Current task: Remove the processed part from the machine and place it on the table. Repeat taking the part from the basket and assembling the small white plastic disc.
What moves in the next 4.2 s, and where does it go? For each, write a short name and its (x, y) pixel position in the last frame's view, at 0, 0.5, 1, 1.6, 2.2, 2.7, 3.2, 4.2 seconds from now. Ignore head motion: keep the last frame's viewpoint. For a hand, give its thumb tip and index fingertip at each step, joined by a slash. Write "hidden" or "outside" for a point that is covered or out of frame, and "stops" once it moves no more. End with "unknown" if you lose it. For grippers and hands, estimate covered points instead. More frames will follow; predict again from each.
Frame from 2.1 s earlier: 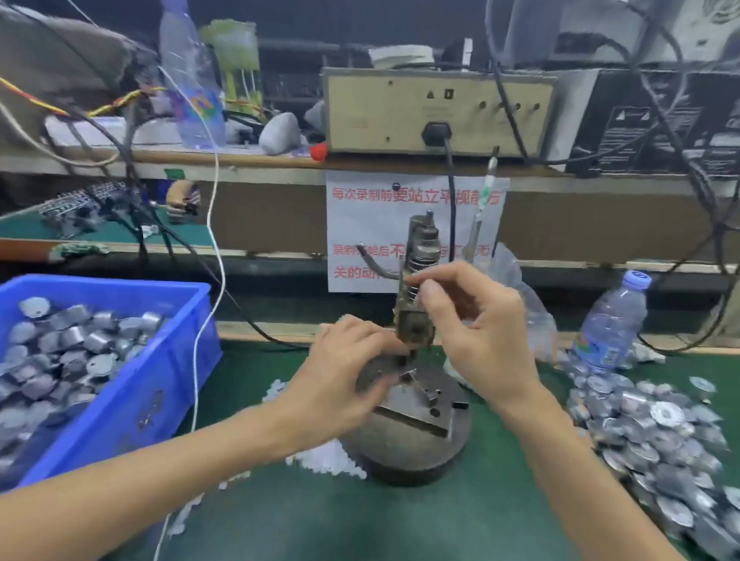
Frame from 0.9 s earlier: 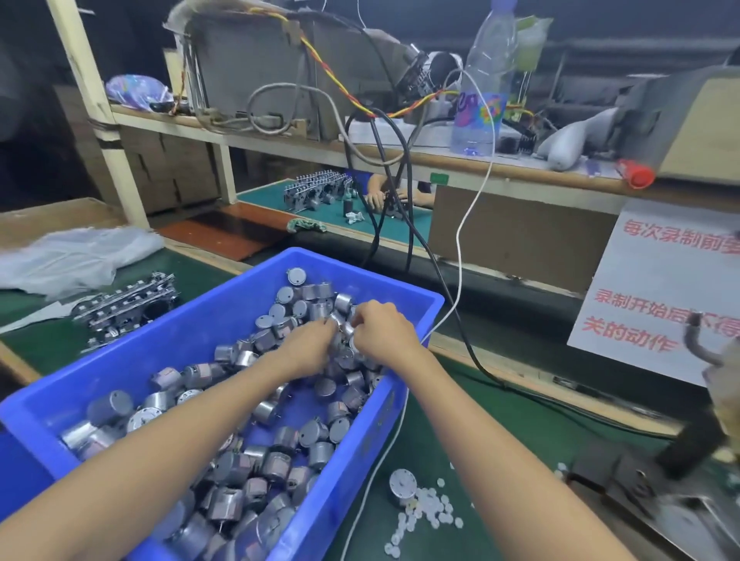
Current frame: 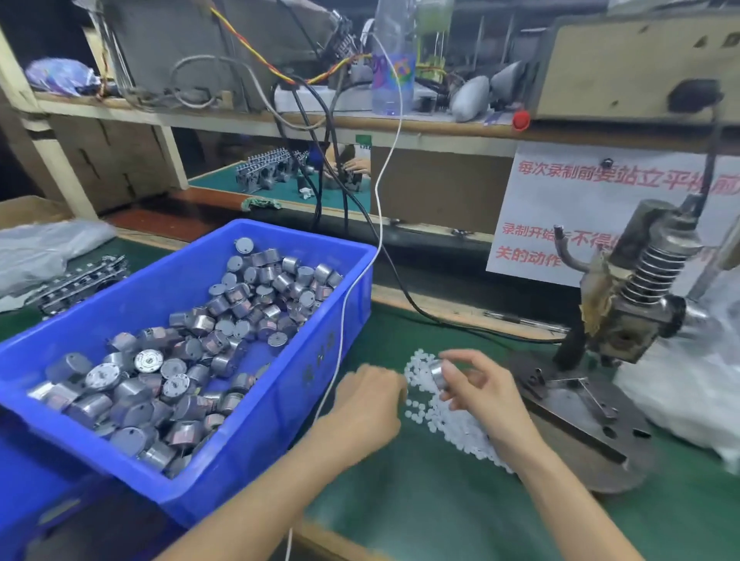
metal press lever: (723, 257) (723, 257) (723, 257) (723, 257) (723, 257) (723, 257) (723, 257) outside
small silver motor: (439, 374) (434, 414) (426, 432) (423, 437) (413, 435) (505, 423) (576, 389) (576, 392)
left hand: (387, 396)/(401, 384) (411, 415)/(408, 417) (412, 452)/(409, 432) (417, 446)/(416, 446) (402, 445)/(409, 428) (500, 433)/(504, 398) (577, 395)/(567, 365) (579, 398)/(569, 373)
right hand: (440, 367)/(436, 358) (435, 415)/(433, 401) (426, 433)/(424, 422) (424, 434)/(419, 425) (414, 450)/(407, 429) (513, 398)/(497, 409) (652, 408)/(641, 392) outside

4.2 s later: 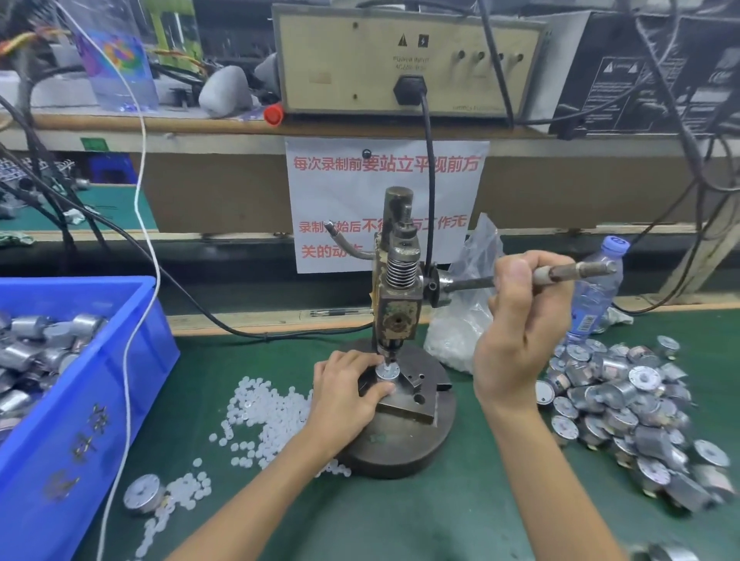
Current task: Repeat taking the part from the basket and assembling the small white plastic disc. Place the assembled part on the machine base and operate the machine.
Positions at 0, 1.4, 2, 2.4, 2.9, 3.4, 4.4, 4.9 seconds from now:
metal press lever: (526, 278) (463, 190) stops
small silver motor: (388, 372) (499, 396) (608, 459) (583, 437) hidden hidden hidden hidden
small silver motor: hidden hidden hidden hidden hidden hidden (107, 352) (269, 436)
left hand: (392, 376)/(381, 355) (455, 409)/(461, 392) (570, 448)/(562, 445) (526, 433)/(524, 444) (289, 386)/(291, 389) outside (125, 357)/(109, 333) (234, 458)/(232, 452)
right hand: (516, 260)/(512, 274) (474, 394)/(484, 390) (578, 452)/(594, 438) (563, 421)/(579, 432) (306, 382)/(315, 391) outside (110, 342)/(104, 344) (265, 441)/(265, 423)

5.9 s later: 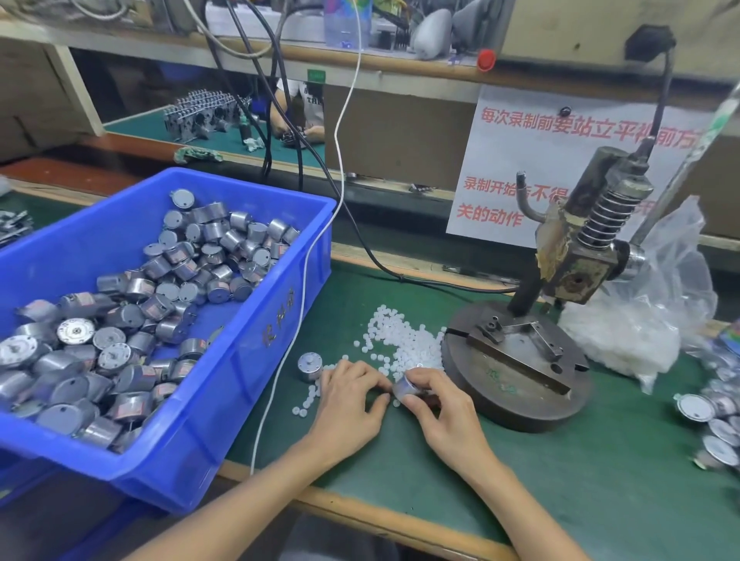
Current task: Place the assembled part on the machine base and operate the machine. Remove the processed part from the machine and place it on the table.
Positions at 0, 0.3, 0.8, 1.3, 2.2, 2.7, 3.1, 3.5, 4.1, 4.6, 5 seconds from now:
metal press lever: (690, 162) (690, 162) (690, 162) (690, 162) (690, 162) outside (716, 148) (691, 159) stops
small silver motor: (406, 387) (403, 388) (397, 388) (463, 363) (529, 333) (528, 334) (529, 333) (532, 345) outside outside outside
left hand: (389, 388)/(393, 387) (386, 392)/(395, 381) (377, 394)/(394, 371) (474, 384)/(473, 341) (544, 343)/(527, 319) (543, 341)/(525, 319) (542, 343)/(527, 324) (530, 361)/(528, 336) outside outside outside
right hand: (406, 395)/(405, 383) (405, 396)/(401, 384) (400, 404)/(393, 387) (475, 335)/(467, 346) (711, 205)/(696, 193) outside (715, 149)/(730, 115) (542, 357)/(548, 343) outside outside outside

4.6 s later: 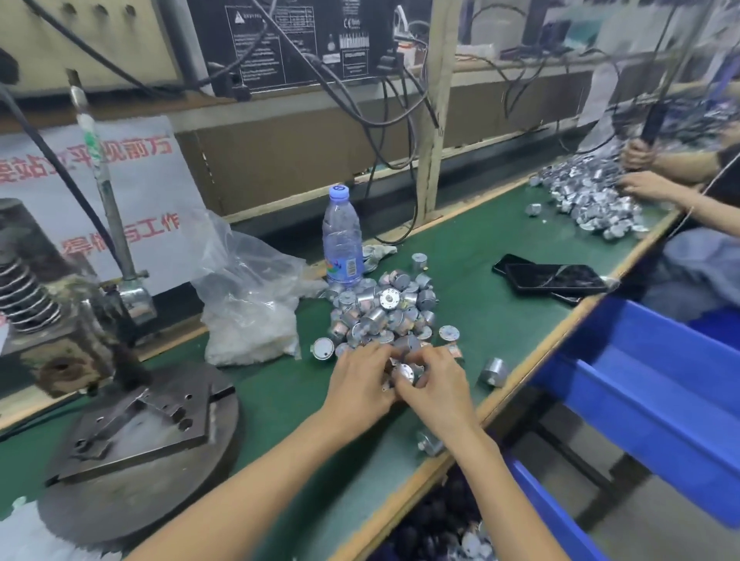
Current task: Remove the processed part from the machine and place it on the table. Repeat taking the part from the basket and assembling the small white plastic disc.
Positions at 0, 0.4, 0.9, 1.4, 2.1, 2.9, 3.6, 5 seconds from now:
small silver motor: (405, 374) (387, 380) hidden hidden hidden hidden hidden hidden
left hand: (397, 372)/(404, 347) (397, 388)/(390, 359) (258, 409)/(251, 384) outside outside outside outside outside
right hand: (395, 374)/(401, 363) (388, 376)/(397, 366) (260, 357)/(253, 359) outside outside outside outside outside

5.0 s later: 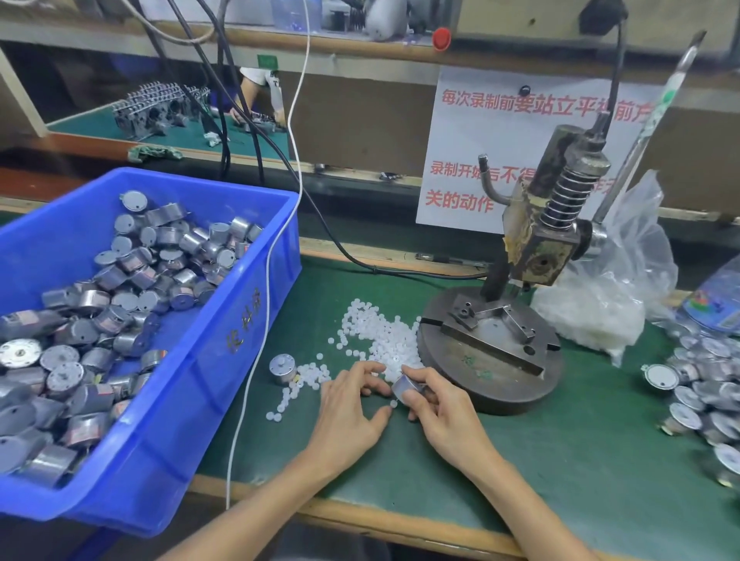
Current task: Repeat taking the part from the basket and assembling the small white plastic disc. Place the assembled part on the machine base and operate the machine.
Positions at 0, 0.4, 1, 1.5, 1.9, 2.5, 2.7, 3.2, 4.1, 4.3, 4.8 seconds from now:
metal press lever: (650, 127) (650, 127) (650, 127) (650, 127) (650, 127) (650, 127) (647, 133) (720, 141) (651, 128) stops
small silver motor: (406, 389) (399, 390) (395, 390) (459, 361) (502, 341) (502, 316) (502, 316) (500, 316) (502, 315) (502, 316) (521, 332)
left hand: (392, 404)/(390, 373) (392, 402)/(391, 373) (374, 419)/(398, 377) (454, 365)/(471, 334) (510, 350)/(515, 340) (519, 324)/(501, 304) (520, 323)/(501, 302) (518, 320)/(499, 302) (516, 321)/(505, 307) (517, 322)/(506, 306) (510, 348)/(526, 330)
right hand: (404, 389)/(400, 372) (397, 395)/(390, 374) (393, 409)/(382, 384) (465, 337)/(454, 351) (518, 334)/(507, 348) (689, 198)/(678, 180) (725, 26)/(714, 26) outside (659, 122)/(673, 86) (624, 248)/(634, 219) (507, 328)/(505, 321)

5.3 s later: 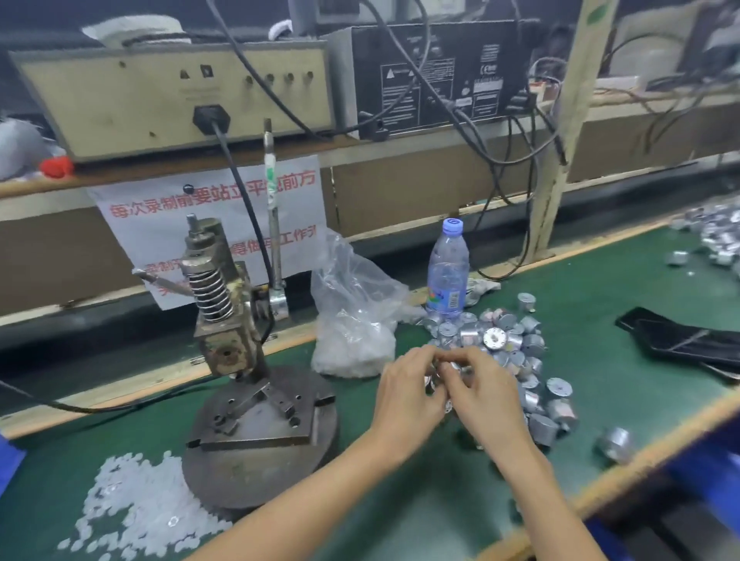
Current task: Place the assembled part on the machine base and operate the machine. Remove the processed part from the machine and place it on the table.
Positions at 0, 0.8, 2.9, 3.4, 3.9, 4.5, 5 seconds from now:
small silver motor: (436, 372) (464, 392) hidden hidden hidden hidden hidden
small silver motor: hidden hidden hidden hidden (45, 451) (201, 536) (203, 533)
left hand: (440, 379)/(451, 362) (470, 396)/(473, 370) outside outside (17, 447)/(35, 445) (170, 530)/(168, 529) (181, 559)/outside
right hand: (442, 364)/(437, 356) (472, 381)/(464, 377) unknown

